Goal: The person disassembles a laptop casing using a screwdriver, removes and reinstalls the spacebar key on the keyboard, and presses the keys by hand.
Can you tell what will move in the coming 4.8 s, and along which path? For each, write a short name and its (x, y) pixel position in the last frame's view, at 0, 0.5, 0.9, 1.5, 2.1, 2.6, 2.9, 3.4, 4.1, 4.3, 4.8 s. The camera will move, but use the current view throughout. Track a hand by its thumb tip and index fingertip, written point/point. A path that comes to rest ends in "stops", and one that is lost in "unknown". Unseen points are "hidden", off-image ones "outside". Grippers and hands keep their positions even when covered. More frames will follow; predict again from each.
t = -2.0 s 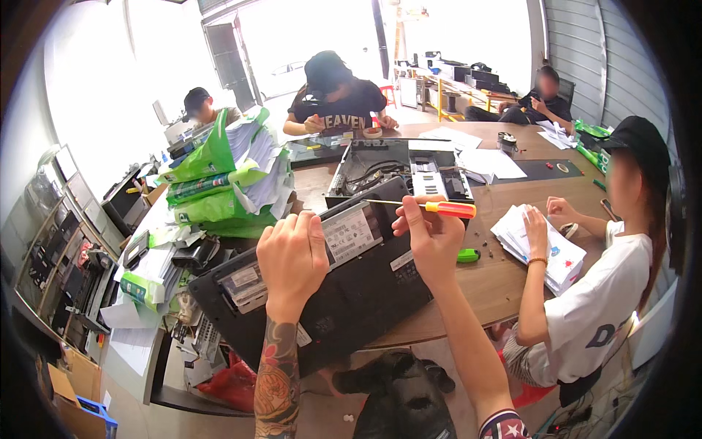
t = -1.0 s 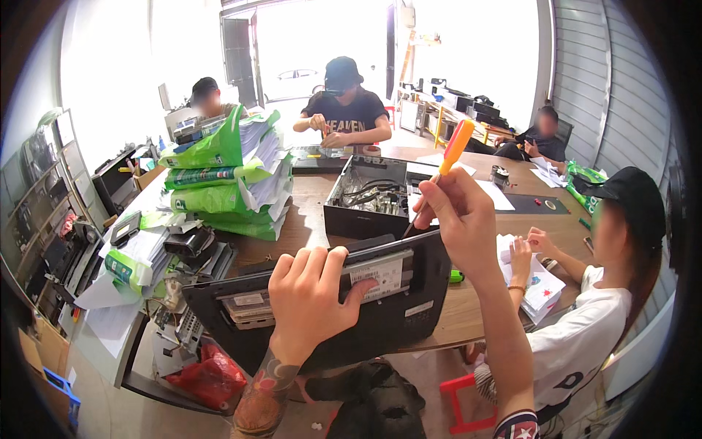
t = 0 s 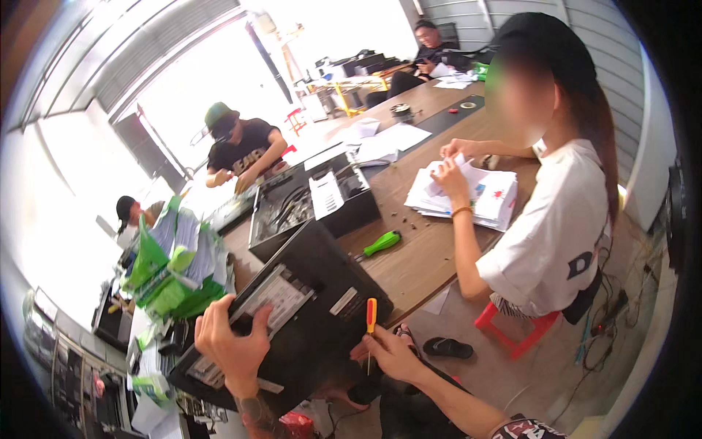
black laptop: (285, 324) (286, 318) (293, 337) (295, 347) (299, 322) (316, 329) (315, 330) (336, 322) (294, 303) (290, 306) (291, 309)
yellow and red screwdriver: (371, 324) (358, 307) (394, 305) (443, 300) (443, 314) (454, 328) (447, 328) (447, 323) (437, 318) (441, 316) (442, 311)
left hand: (268, 306)/(233, 300) (279, 319)/(244, 320) (319, 385)/(303, 378) (352, 418)/(349, 411) (347, 402)/(346, 394) (365, 394)/(367, 380) (372, 395)/(367, 375) (268, 304)/(243, 283) (232, 245)/(218, 242) (231, 236)/(218, 233) (234, 233)/(214, 217)
right hand: (364, 336)/(358, 338) (347, 323)/(348, 318) (389, 328)/(371, 327) (427, 333)/(416, 320) (436, 334)/(420, 334) (441, 344)/(432, 352) (417, 349)/(417, 341) (414, 344)/(414, 338) (405, 333)/(410, 334) (412, 330)/(414, 329) (415, 326)/(415, 324)

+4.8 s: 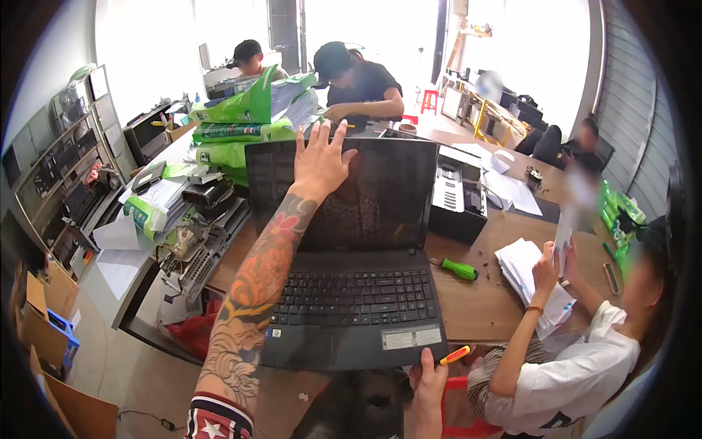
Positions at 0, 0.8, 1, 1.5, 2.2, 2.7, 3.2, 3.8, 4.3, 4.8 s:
yellow and red screwdriver: (453, 356) (457, 358) (458, 358) (458, 360) (461, 362) (458, 363) (490, 384) (468, 292) (461, 285) (461, 285)
green screwdriver: (456, 268) (456, 268) (456, 268) (456, 268) (456, 268) (456, 268) (456, 268) (456, 268) (456, 265) (440, 329)
left hand: (350, 153)/(343, 125) (315, 170)/(323, 138) (317, 171)/(324, 140) (313, 238)/(320, 207) (303, 322)/(306, 290) (299, 328)/(309, 307) (300, 328)/(309, 311) (297, 328)/(304, 311) (300, 327)/(306, 310) (342, 326)/(355, 310)
right hand: (426, 351)/(424, 349) (429, 351)/(427, 353) (431, 352)/(428, 351) (432, 351)/(430, 351) (433, 354)/(431, 353) (431, 357)/(426, 352) (482, 372)/(466, 377) (473, 296)/(479, 290) (455, 275)/(465, 263) (444, 334)/(451, 323)

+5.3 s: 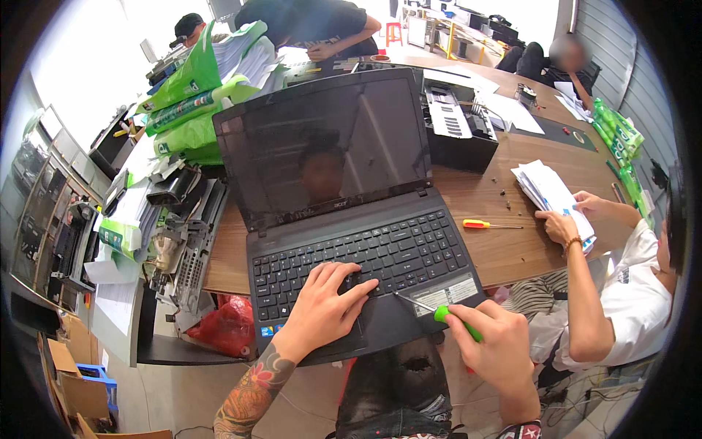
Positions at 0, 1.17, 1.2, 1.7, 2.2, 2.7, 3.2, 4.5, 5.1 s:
green screwdriver: (450, 317) (422, 298) (421, 305) (435, 341) (435, 342) (424, 341) (466, 336) (441, 337) (484, 321)
left hand: (360, 301)/(376, 281) (360, 304)/(388, 280) (359, 304)/(386, 281) (379, 301)/(388, 281) (377, 299)/(383, 287) (363, 294)/(374, 283) (369, 296)/(385, 279) (371, 299)/(387, 282) (375, 289)/(384, 280)
right hand: (446, 328)/(450, 313) (435, 323)/(435, 311) (436, 330)/(431, 315) (438, 355)/(429, 342) (431, 353)/(430, 338) (423, 353)/(419, 336) (456, 347)/(463, 332) (432, 350)/(432, 336) (474, 328)/(483, 310)

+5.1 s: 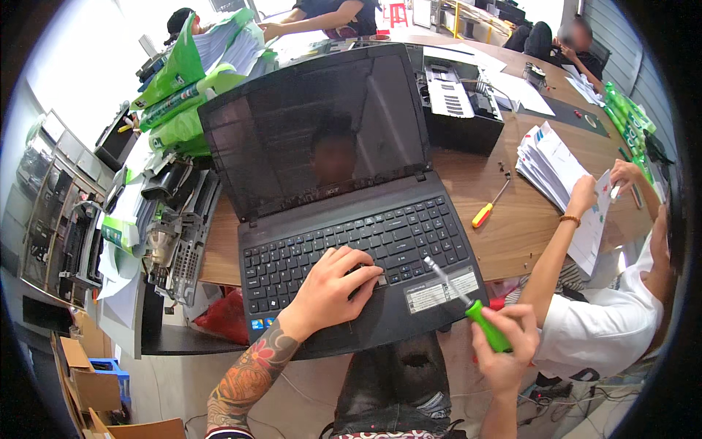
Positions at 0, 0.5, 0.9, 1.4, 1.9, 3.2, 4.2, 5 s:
green screwdriver: (484, 323) (506, 242) (505, 220) (504, 224) stops
small black keycap: (378, 274) (369, 265) (371, 267) (370, 264) (369, 263) (382, 279) stops
left hand: (370, 282)/(379, 272) (362, 270)/(366, 262) (363, 274)/(363, 267) (361, 271)/(361, 263) (361, 271)/(362, 262) (380, 314)/(385, 286) (368, 310)/(386, 286) (368, 302)/(377, 276)
right hand: (474, 328)/(484, 310) (499, 246)/(508, 233) (500, 220)/(507, 212) (499, 224)/(506, 216) stops

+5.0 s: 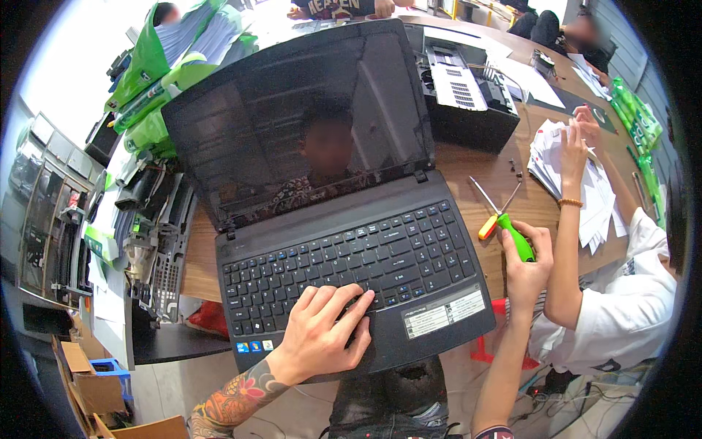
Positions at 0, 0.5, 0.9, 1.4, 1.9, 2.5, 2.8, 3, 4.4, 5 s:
green screwdriver: (512, 234) (512, 234) (512, 233) (511, 233) (513, 233) (511, 233) (513, 233) (513, 233) (508, 236) (525, 225)
left hand: (360, 322)/(370, 295) (363, 321)/(369, 296) (362, 319)/(372, 296) (362, 322)/(367, 295) (367, 329)/(383, 306) (365, 326)/(382, 303) (367, 325)/(383, 302) (364, 326)/(380, 299) (351, 301)/(355, 266) (351, 293)/(359, 253)

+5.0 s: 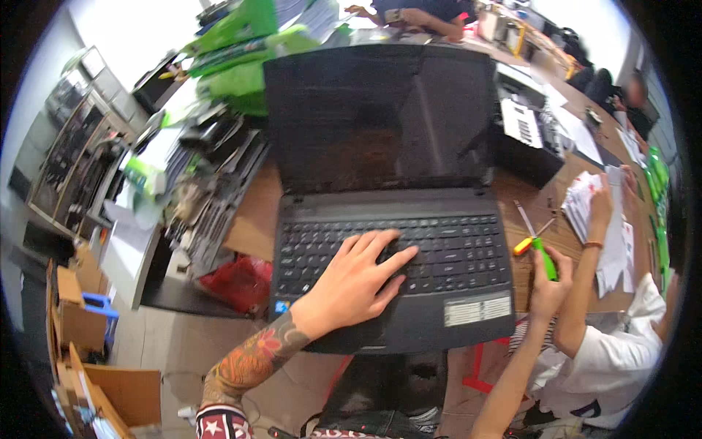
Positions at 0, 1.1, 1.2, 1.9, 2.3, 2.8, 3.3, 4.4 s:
green screwdriver: (543, 256) (530, 257) (525, 257) (448, 346) (434, 345) (414, 359) (419, 359) (441, 347)
left hand: (393, 279)/(409, 244) (325, 310)/(337, 283) (325, 309)/(335, 280) (349, 302)/(352, 282) (351, 304)/(354, 284) (354, 302)/(356, 285) (348, 301)/(352, 282) (347, 303)/(352, 286)
right hand: (534, 252)/(542, 247) (525, 256)/(534, 250) (522, 255)/(530, 249) (442, 353)/(446, 339) (432, 353)/(429, 338) (409, 368)/(410, 351) (411, 367)/(418, 360) (431, 358)/(432, 349)

